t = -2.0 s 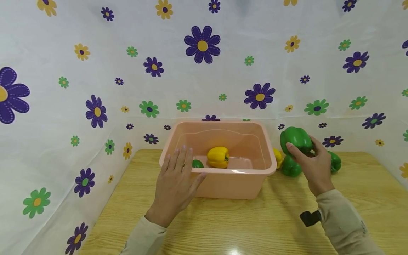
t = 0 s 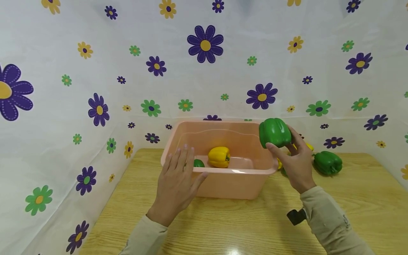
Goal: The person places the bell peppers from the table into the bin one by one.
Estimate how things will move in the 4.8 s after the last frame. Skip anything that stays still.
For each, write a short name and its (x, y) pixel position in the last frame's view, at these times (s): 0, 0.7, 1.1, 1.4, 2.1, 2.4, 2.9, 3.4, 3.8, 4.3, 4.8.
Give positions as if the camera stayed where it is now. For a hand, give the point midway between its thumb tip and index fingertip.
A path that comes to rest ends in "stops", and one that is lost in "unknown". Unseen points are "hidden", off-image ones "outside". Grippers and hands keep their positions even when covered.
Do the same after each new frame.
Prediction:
green bell pepper: (275, 133) (273, 134) (272, 134) (271, 134) (232, 156) (217, 165) stops
right hand: (266, 133) (265, 134) (265, 135) (265, 134) (264, 135) (264, 136) (265, 133) (279, 127) (282, 134) (283, 145) (282, 156)

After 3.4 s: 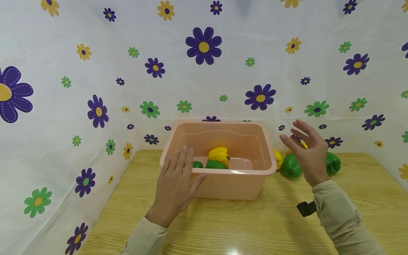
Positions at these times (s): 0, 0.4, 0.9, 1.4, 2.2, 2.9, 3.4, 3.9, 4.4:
green bell pepper: (291, 166) (291, 166) (291, 166) (291, 166) (294, 168) (294, 166) (294, 168) (294, 170) (299, 160)
right hand: (277, 128) (280, 134) (282, 145) (281, 157) (282, 162) (284, 161) (283, 162) (284, 162) (288, 153)

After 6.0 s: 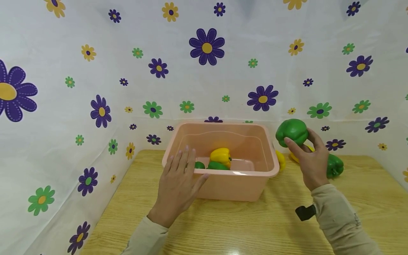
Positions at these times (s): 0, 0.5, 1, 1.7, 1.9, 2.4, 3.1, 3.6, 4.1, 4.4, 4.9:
green bell pepper: (292, 132) (283, 132) (275, 135) (273, 136) (273, 136) (272, 136) (271, 137) (244, 162) stops
right hand: (283, 132) (275, 132) (269, 134) (267, 136) (267, 136) (267, 137) (266, 137) (265, 136) (265, 136) (266, 134) (275, 129)

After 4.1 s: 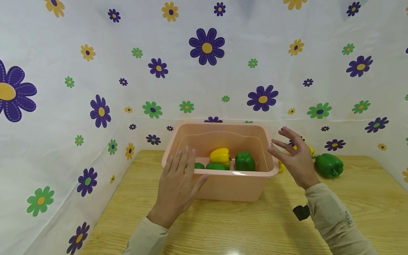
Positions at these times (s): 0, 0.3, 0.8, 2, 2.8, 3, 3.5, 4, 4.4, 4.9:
yellow bell pepper: (281, 166) (281, 166) (281, 166) (281, 166) (279, 157) (279, 158) (279, 158) (279, 158) (280, 158) (283, 158)
right hand: (265, 137) (266, 134) (275, 129) (274, 154) (269, 159) (270, 159) (269, 159) (268, 159) (269, 159) (272, 156)

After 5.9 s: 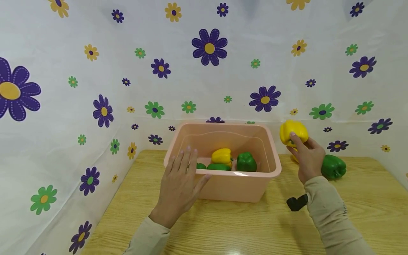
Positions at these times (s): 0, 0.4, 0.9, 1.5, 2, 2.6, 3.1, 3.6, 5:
yellow bell pepper: (293, 133) (288, 125) (277, 124) (270, 127) (269, 128) (268, 128) (242, 170) stops
right hand: (284, 131) (279, 126) (269, 126) (264, 129) (263, 130) (262, 130) (262, 131) (261, 131) (300, 131)

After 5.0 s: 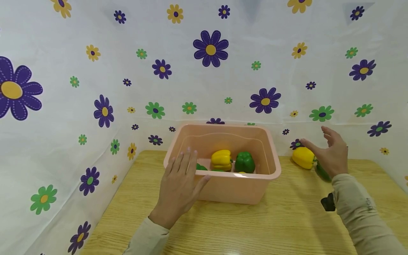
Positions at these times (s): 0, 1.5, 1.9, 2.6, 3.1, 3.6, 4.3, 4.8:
green bell pepper: (323, 171) (331, 167) (332, 167) (344, 157) (347, 143) (331, 124) (296, 121) (275, 129)
right hand: (300, 132) (320, 163) (321, 164) (332, 157) (333, 142) (316, 126) (285, 124) (266, 132)

